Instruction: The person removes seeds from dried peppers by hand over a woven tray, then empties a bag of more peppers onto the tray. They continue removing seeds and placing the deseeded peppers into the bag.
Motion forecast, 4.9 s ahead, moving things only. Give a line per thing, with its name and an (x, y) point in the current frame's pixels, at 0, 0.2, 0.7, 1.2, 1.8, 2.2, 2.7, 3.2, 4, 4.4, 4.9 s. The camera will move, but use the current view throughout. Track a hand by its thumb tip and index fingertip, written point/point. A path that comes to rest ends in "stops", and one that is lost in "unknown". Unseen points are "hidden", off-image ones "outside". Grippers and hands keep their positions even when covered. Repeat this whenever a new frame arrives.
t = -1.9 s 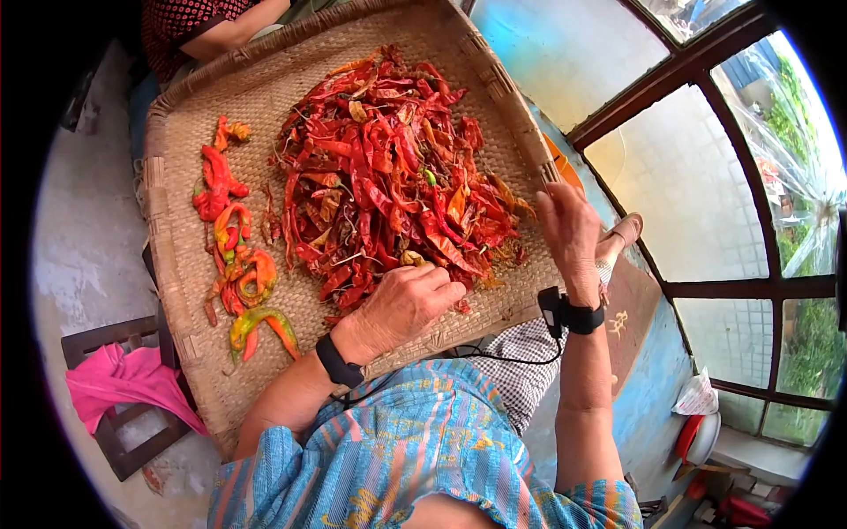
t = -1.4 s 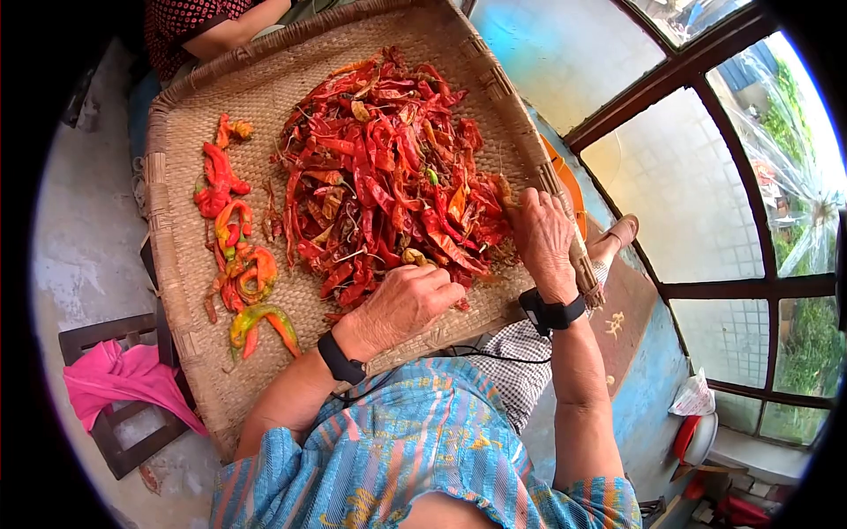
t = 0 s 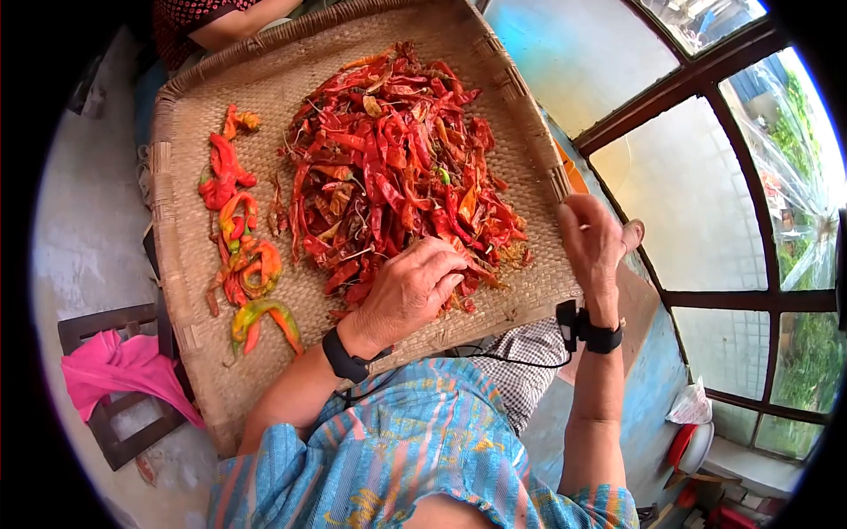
red pepper with green stem: (450, 198) (449, 206) (480, 236) (649, 198) hidden hidden hidden hidden hidden hidden hidden
red dried pepper: hidden hidden hidden hidden (511, 199) (599, 183) hidden hidden hidden hidden hidden
slim orange-red dried pepper: hidden hidden hidden hidden hidden hidden (505, 207) (606, 170) hidden hidden hidden
left hand: (453, 273)/(461, 263) (451, 270)/(454, 259) (457, 266)/(453, 240) (460, 279)/(461, 269) (460, 287)/(463, 280) unknown
right hand: (563, 204)/(566, 203) (458, 235)/(468, 229) (473, 264)/(475, 247) (635, 195)/(630, 196) (519, 199)/(521, 189) (607, 184)/(609, 182) (518, 209)/(521, 206) (605, 187)/(602, 189) (588, 199)/(595, 197) (500, 209)/(491, 189) (534, 203)/(539, 199)

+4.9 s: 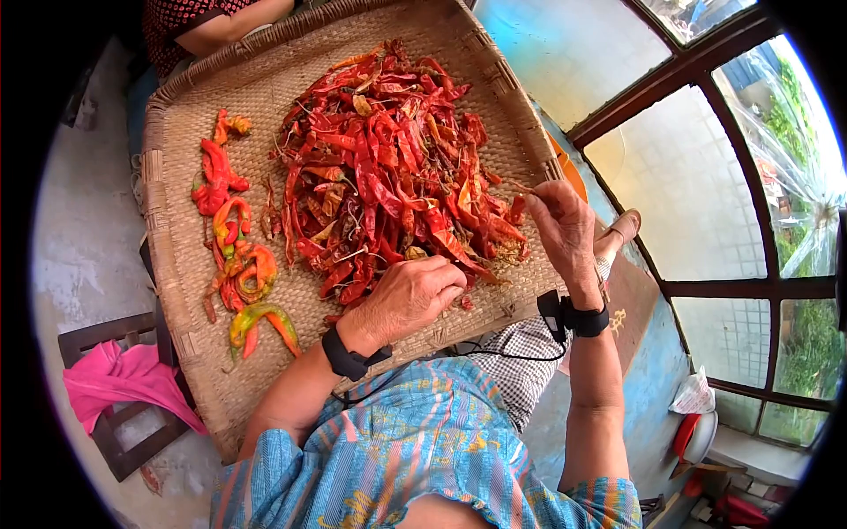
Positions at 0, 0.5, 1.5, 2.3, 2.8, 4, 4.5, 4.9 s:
red dried pepper with pale tip: hidden hidden (494, 226) (590, 165) hidden hidden hidden hidden
curved red dried pepper: hidden hidden hidden hidden (482, 241) (527, 205) hidden hidden
bright red dried pepper: hidden hidden hidden hidden hidden (463, 220) (463, 220) (482, 204)
right hand: (528, 197)/(533, 193) (539, 195)/(543, 188) (496, 218)/(503, 208) (601, 183)/(601, 180) (486, 230)/(490, 222) (532, 191)/(530, 189) (485, 221)/(486, 208) (488, 222)/(487, 211)

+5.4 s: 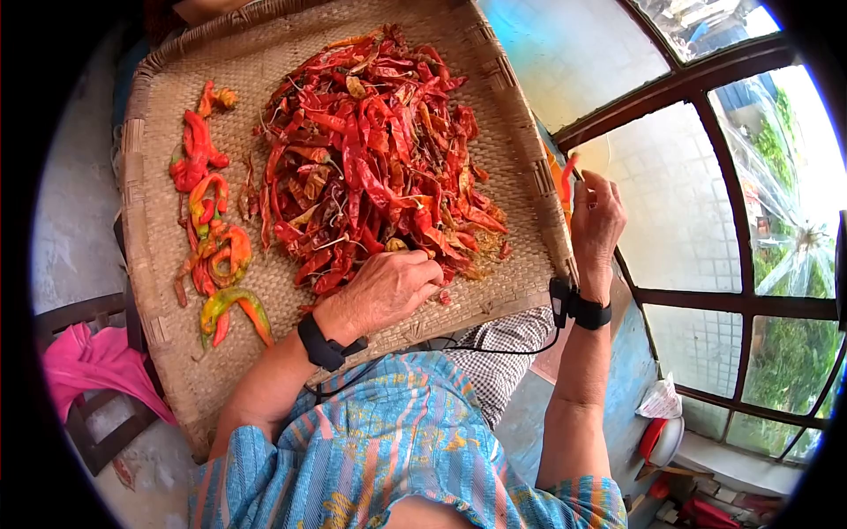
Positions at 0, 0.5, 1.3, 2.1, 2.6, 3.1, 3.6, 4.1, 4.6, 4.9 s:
orange-red dried pepper: hidden (478, 209) (576, 179) hidden hidden hidden hidden hidden hidden hidden
short red dried pepper: hidden hidden hidden hidden hidden hidden hidden hidden (494, 196) (510, 214)
left hand: (429, 286)/(430, 277) (431, 284)/(432, 275) (434, 258)/(434, 248) (436, 267)/(436, 259) (433, 268)/(436, 260) (435, 269)/(436, 262) (433, 271)/(434, 265) stops
right hand: (580, 181)/(584, 173) (491, 210)/(495, 205) (579, 190)/(581, 192) (520, 224)/(525, 226) (501, 240)/(509, 229) (513, 239)/(521, 238) (563, 215)/(566, 221) (465, 187)/(480, 159) (492, 200)/(492, 191) (516, 204)/(514, 188)

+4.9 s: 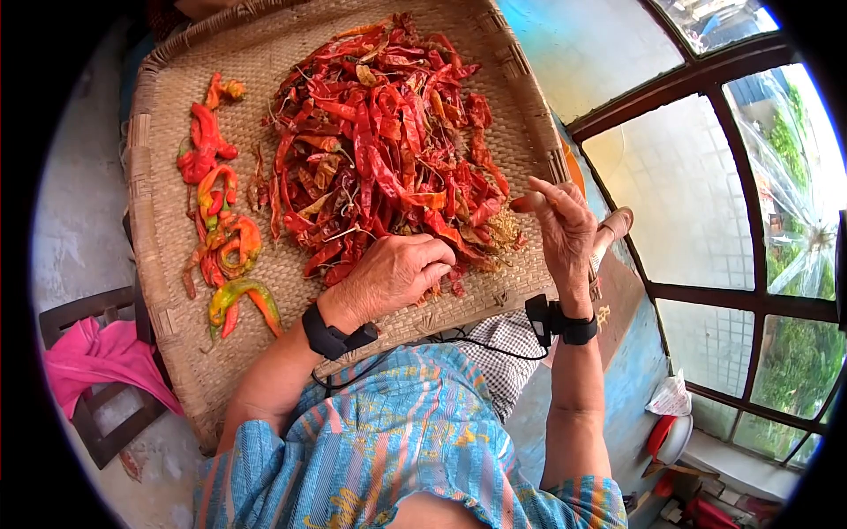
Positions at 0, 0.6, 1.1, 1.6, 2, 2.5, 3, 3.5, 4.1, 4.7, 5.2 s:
thin orange-red dried pepper: (494, 172) (494, 172) (534, 167) hidden hidden hidden hidden hidden hidden hidden hidden
small red dried pepper: hidden hidden hidden (494, 199) (537, 202) hidden hidden hidden hidden hidden hidden
brownish orange dried pepper: hidden hidden hidden hidden hidden (474, 235) (500, 233) (487, 264) hidden hidden hidden
red dried pepper piece: hidden hidden hidden hidden hidden hidden hidden hidden (502, 256) (508, 251) (587, 188)
left hand: (442, 263)/(447, 254) (442, 263)/(446, 254) (441, 265)/(445, 254) (442, 266)/(448, 256) (441, 266)/(444, 257) (442, 267)/(445, 257) (447, 266)/(451, 256) (461, 262)/(464, 248) (452, 288)/(461, 279) (447, 294)/(449, 293) (447, 290)/(446, 290)
right hand: (531, 194)/(530, 177) (524, 200)/(531, 183) (539, 191)/(542, 187) (508, 222)/(501, 200) (535, 194)/(536, 189) (484, 232)/(492, 224) (515, 237)/(514, 229) (506, 267)/(505, 261) (556, 219)/(561, 223) (510, 258)/(516, 257) (588, 182)/(592, 178)

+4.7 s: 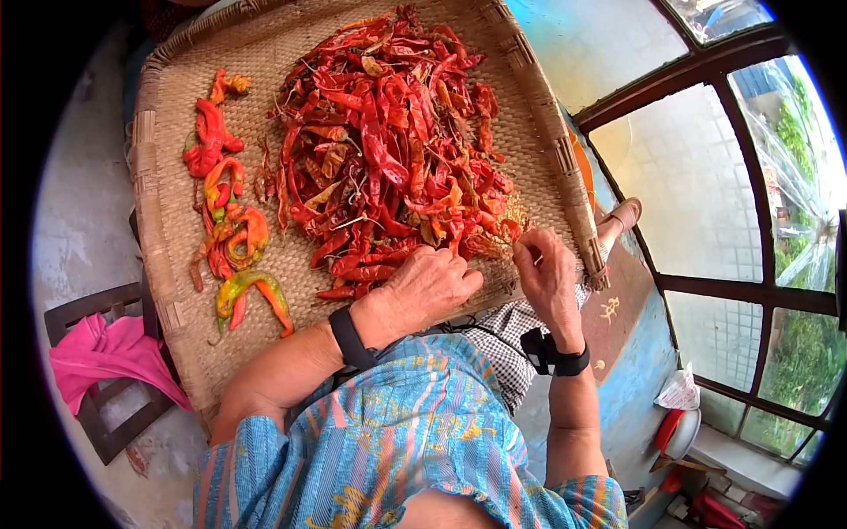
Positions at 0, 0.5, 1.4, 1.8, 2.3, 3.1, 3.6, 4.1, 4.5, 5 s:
red dried pepper piece: (517, 238) (595, 175) hidden hidden hidden hidden hidden hidden hidden hidden
broad orange-red dried pepper: hidden hidden (502, 185) (450, 236) (468, 244) (473, 240) (577, 157) hidden hidden hidden
long curved orange-red pepper: hidden hidden hidden (483, 187) (483, 187) (483, 187) (483, 187) (481, 190) (501, 228) hidden
left hand: (457, 282)/(458, 281) (456, 278)/(455, 278) (432, 210)/(428, 193) (463, 224)/(455, 228) (456, 216)/(448, 219) (461, 244)/(462, 231) (455, 244)/(454, 237) (454, 230)/(452, 208) (463, 248)/(468, 237) (466, 252)/(465, 243)
right hand: (519, 246)/(525, 245) (596, 170)/(600, 166) (518, 209)/(528, 203) (452, 273)/(457, 256) (486, 267)/(491, 261) (485, 255)/(486, 246) (589, 168)/(597, 160) (489, 191)/(500, 193) (510, 231)/(512, 233) (542, 186)/(555, 174)

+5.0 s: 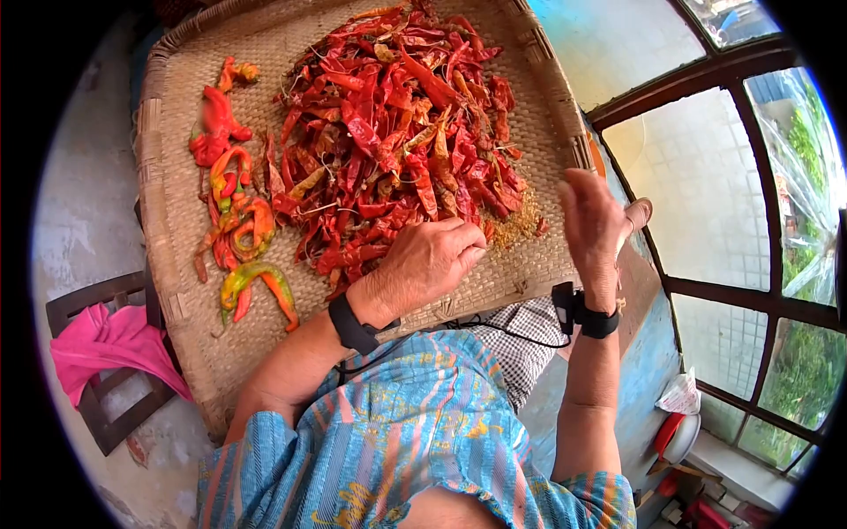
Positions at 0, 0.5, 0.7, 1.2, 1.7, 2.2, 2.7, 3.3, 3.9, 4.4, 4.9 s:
pointed red dried pepper: hidden (512, 210) (502, 214) (590, 182) hidden hidden hidden hidden hidden hidden hidden
yellow-orange dried pepper: hidden hidden hidden hidden hidden (510, 195) (466, 229) (486, 235) (611, 171) hidden hidden
left hand: (478, 250)/(477, 241) (481, 238)/(479, 222) (478, 240)/(477, 222) (475, 241)/(474, 230) (470, 245)/(472, 238) (472, 240)/(473, 232) (478, 235)/(475, 224) (468, 224)/(464, 217) (462, 221)/(464, 214) (463, 231)/(464, 225) (467, 237)/(471, 229)
right hand: (558, 184)/(570, 173) (508, 219)/(507, 218) (490, 230)/(480, 226) (572, 182)/(576, 182) (498, 155)/(501, 127) (521, 203)/(520, 199) (467, 253)/(469, 237) (502, 241)/(507, 235) (626, 183)/(632, 179) (482, 206)/(479, 180) (499, 177)/(506, 170)

